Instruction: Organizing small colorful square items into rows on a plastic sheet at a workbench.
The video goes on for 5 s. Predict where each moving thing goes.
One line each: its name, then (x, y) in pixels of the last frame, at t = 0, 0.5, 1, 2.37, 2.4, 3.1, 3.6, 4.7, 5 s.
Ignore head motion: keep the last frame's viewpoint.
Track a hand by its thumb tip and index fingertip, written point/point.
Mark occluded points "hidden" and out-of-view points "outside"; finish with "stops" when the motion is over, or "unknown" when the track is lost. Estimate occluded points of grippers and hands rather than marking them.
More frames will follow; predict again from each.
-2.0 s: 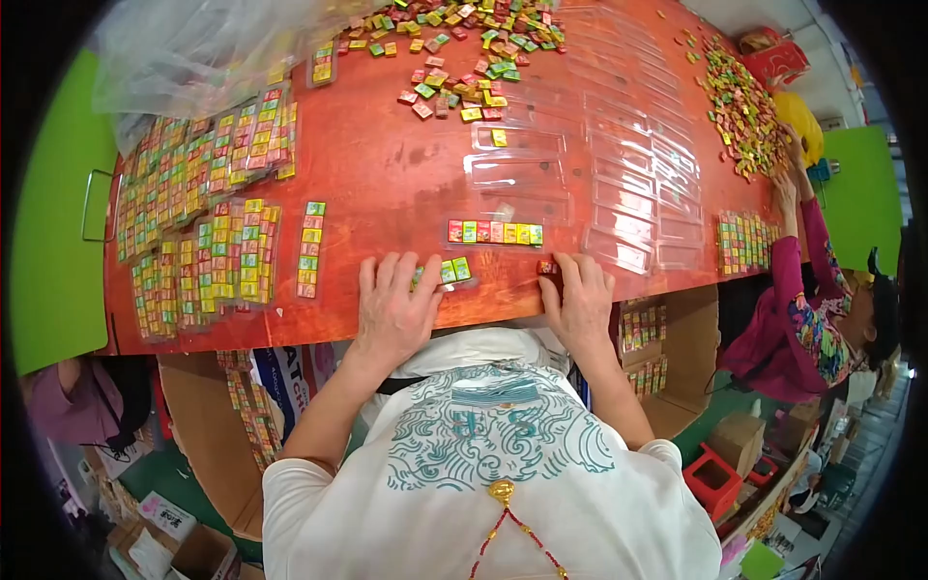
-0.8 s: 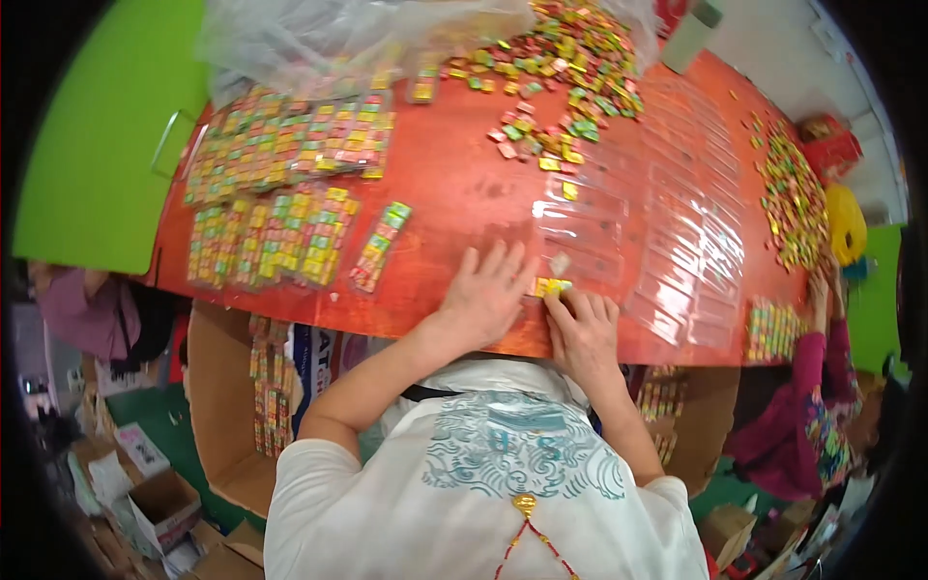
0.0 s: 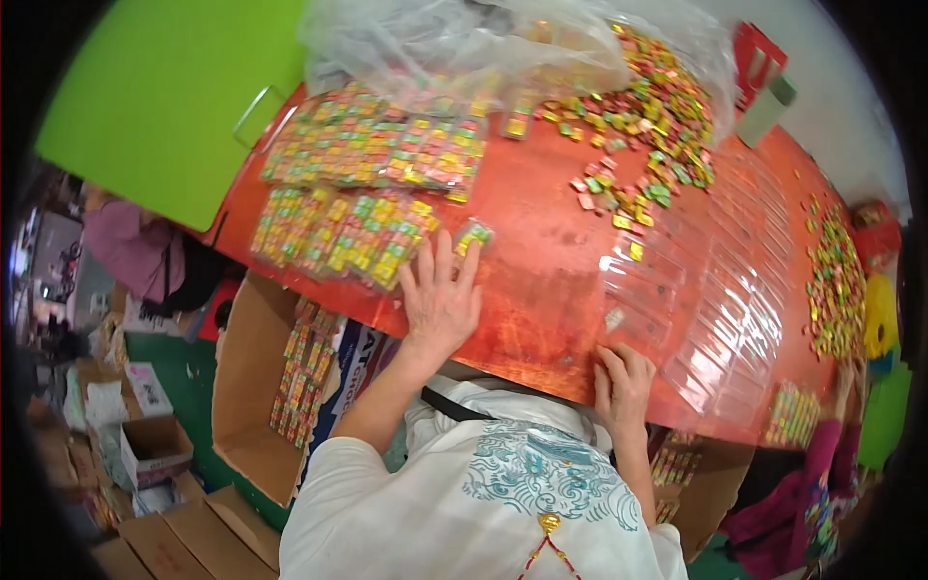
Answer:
clear tray filled with colorful squares: (458, 258) (446, 254) (433, 250) stops
row of colorful wrapped squares: hidden hidden (595, 180) (532, 233) (532, 234) (549, 248) stops
left hand: (474, 288)/(471, 241) (465, 260)/(473, 218) (588, 214)/(602, 183) (519, 235)/(519, 223) (520, 236)/(519, 227) (530, 258)/(531, 234) (525, 268)/(520, 258) (537, 269)/(534, 242) (536, 274)/(532, 237)
right hand: (600, 368)/(603, 350) (631, 330)/(644, 304) (602, 213)/(611, 197) (542, 247)/(546, 222) (542, 249)/(545, 223) (563, 259)/(570, 230) (571, 259)/(577, 247) (573, 255)/(564, 236) (611, 248)/(612, 231)

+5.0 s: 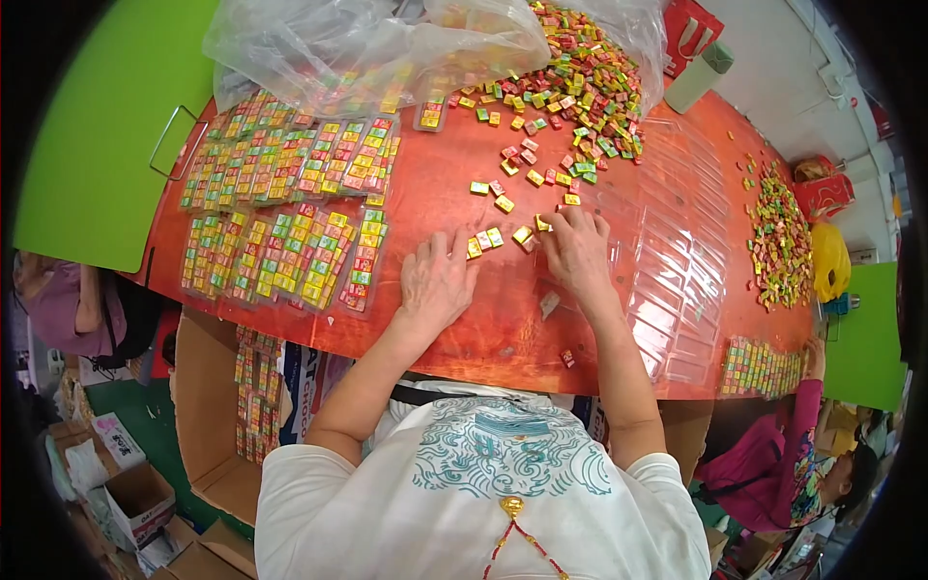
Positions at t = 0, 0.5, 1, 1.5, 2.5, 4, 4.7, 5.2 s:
clear plastic tray: hidden hidden (563, 297) (562, 296) (561, 294) (542, 309) stops
red wrapped square: (568, 358) (568, 358) (568, 358) (568, 358) (568, 358) (568, 358) (568, 358) (583, 344)
row of colorful wrapped squares: (483, 242) (478, 242) (456, 255) (550, 295) (567, 294) (547, 311) stops
left hand: (471, 267)/(463, 232) (459, 277)/(445, 242) (444, 265)/(441, 244) (516, 297)/(533, 278) (531, 302)/(538, 290) (526, 328)/(542, 304) (523, 330)/(544, 307) (518, 327)/(541, 309)
right hand: (545, 234)/(544, 216) (505, 240)/(509, 230) (472, 257)/(470, 246) (561, 303)/(559, 286) (584, 314)/(593, 301) (568, 322)/(571, 304) (574, 326)/(578, 312) (575, 350)/(580, 336)

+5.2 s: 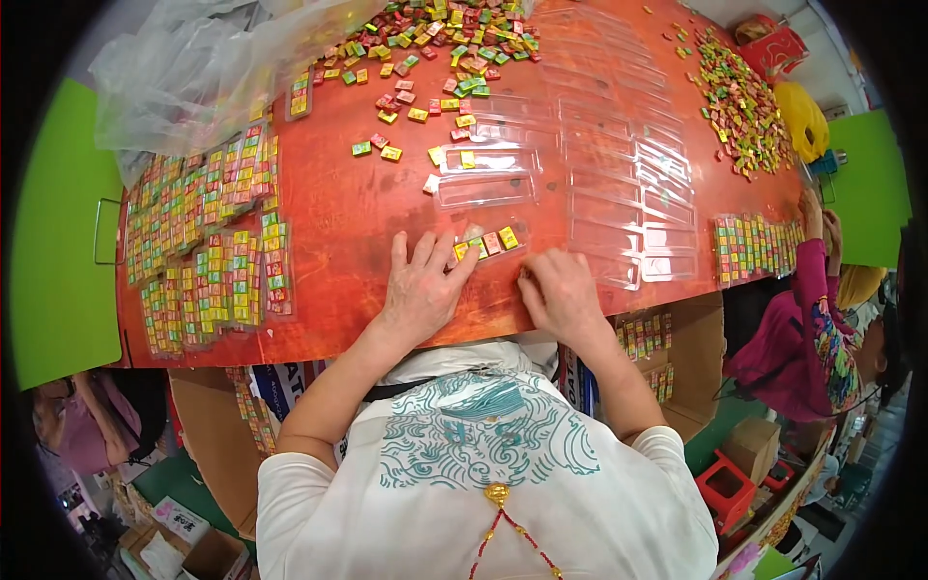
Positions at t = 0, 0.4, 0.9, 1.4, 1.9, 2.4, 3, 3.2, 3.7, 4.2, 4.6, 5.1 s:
clear plastic tray: (480, 246) (469, 258) (466, 252) (463, 259) stops
red wrapped square: (526, 273) (510, 242) hidden hidden hidden hidden hidden hidden hidden hidden hidden hidden
row of colorful wrapped squares: (483, 246) (471, 258) (468, 252) (461, 260) stops
left hand: (456, 276)/(473, 248) (458, 286)/(471, 257) (456, 283)/(467, 254) (399, 164)/(393, 155) (430, 201)/(432, 177) (390, 198)/(381, 182) (355, 183)/(344, 178) (356, 206)/(342, 205) (377, 217)/(362, 201) (380, 213)/(361, 184) (385, 210)/(367, 176) (388, 209)/(369, 175)
right hand: (527, 281)/(526, 264) (511, 245)/(516, 238) (506, 245)/(511, 241) (487, 210)/(488, 202) (453, 177)/(453, 168) (424, 169)/(429, 158) (406, 162)/(408, 146) (401, 183)/(404, 164) (415, 170)/(420, 161) (425, 125)/(434, 121) (397, 126)/(408, 118) (393, 117)/(408, 100)

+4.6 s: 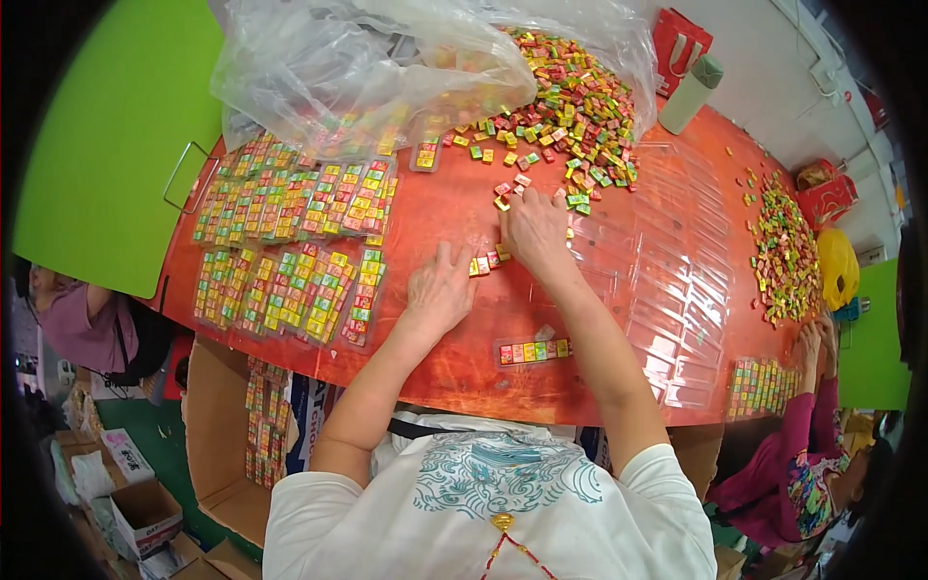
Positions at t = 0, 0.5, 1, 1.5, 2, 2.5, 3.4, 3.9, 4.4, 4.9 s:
row of colorful wrapped squares: (486, 261) (489, 259) (490, 259) (491, 258) (497, 253) (499, 251) (503, 248) (499, 252) (484, 257) (566, 286)
left hand: (472, 283)/(467, 247) (475, 283)/(468, 247) (478, 282)/(470, 247) (476, 279)/(469, 250) (476, 274)/(473, 252) (475, 273)/(473, 253) (478, 273)/(478, 253) (478, 266)/(474, 255) (473, 271)/(474, 249) (545, 318)/(551, 287)
right hand: (505, 212)/(516, 209) (502, 201)/(519, 191) (530, 214)/(537, 214) (516, 235)/(511, 222) (522, 244)/(523, 230) (520, 249)/(513, 227) (527, 239)/(527, 228) (512, 252)/(507, 235) (502, 259)/(504, 250) (581, 299)/(586, 286)

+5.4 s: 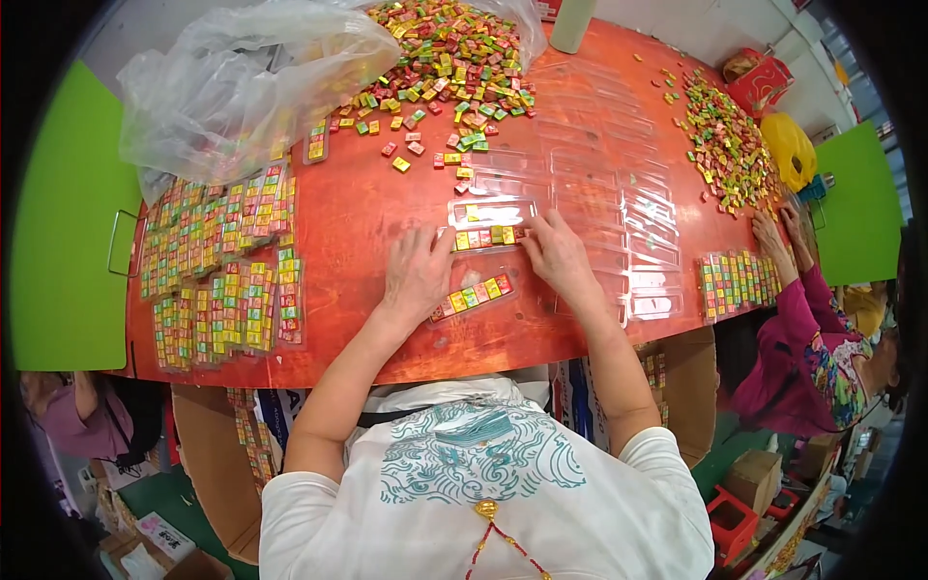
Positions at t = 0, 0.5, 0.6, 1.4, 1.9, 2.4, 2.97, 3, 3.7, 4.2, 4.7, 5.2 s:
clear plastic tray: (473, 296) (473, 296) (473, 296) (473, 296) (459, 298) (415, 283) (312, 314) (308, 313) (292, 298) hidden hidden hidden
clear plastic tray: (486, 238) (478, 241) (478, 240) (459, 258) (461, 292) (420, 277) (370, 276) (370, 276) (373, 279) (286, 293) (283, 287) (305, 192)
row of colorful wrapped squares: (486, 238) (478, 241) (478, 240) (459, 258) (464, 292) (422, 275) (370, 276) (370, 276) (374, 274) (286, 293) (283, 287) (307, 189)
left hand: (454, 260)/(451, 229) (444, 263)/(445, 232) (443, 263)/(444, 232) (429, 281)/(430, 237) (454, 330)/(460, 281) (421, 303)/(416, 265) (358, 307)/(339, 274) (350, 310)/(332, 278) (386, 296)/(382, 249) (299, 304)/(277, 268) (293, 298)/(272, 270) (317, 201)/(307, 174)
right hand: (524, 240)/(524, 224) (505, 244)/(504, 238) (504, 245)/(504, 239) (501, 250)/(498, 231) (518, 285)/(511, 265) (531, 285)/(525, 266) (516, 291)/(509, 271) (516, 291)/(508, 271) (475, 305)/(465, 285) (473, 303)/(463, 284) (469, 306)/(460, 285) (456, 315)/(447, 292)

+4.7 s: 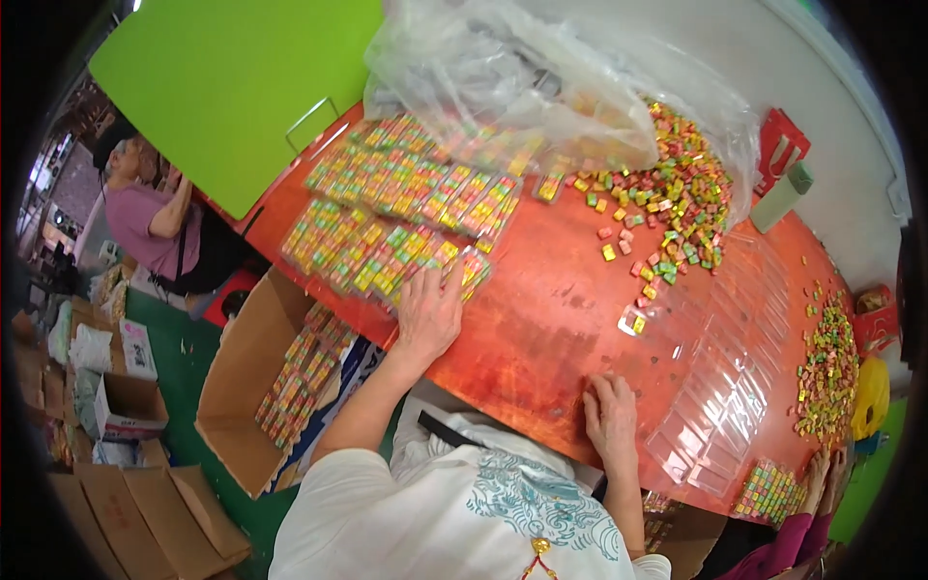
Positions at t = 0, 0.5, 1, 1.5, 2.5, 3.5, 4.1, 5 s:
clear plastic tray: (460, 280) (528, 219) (539, 199) (550, 181) stops
clear tray with one yellow square: (655, 332) (655, 332) (655, 332) (655, 332) (644, 335) (599, 370) (588, 342) (578, 359)
clear plastic tray: hidden hidden (668, 315) (668, 315) (662, 318) (622, 346) (620, 318) (620, 318)
row of colorful wrapped squares: (460, 280) (531, 218) (541, 199) (550, 181) stops
left hand: (459, 293)/(460, 260) (531, 234)/(537, 207) (561, 181)/(558, 160) (598, 234)/(598, 210) (601, 377)/(622, 361) (582, 291)/(584, 277) (562, 311)/(561, 299) (585, 255)/(576, 245)
right hand: (589, 396)/(594, 377) (573, 396)/(581, 375) (570, 399)/(579, 379) (578, 391)/(587, 372) (645, 326)/(660, 310) (595, 361)/(609, 331) (574, 344)/(577, 333) (610, 276)/(619, 274)

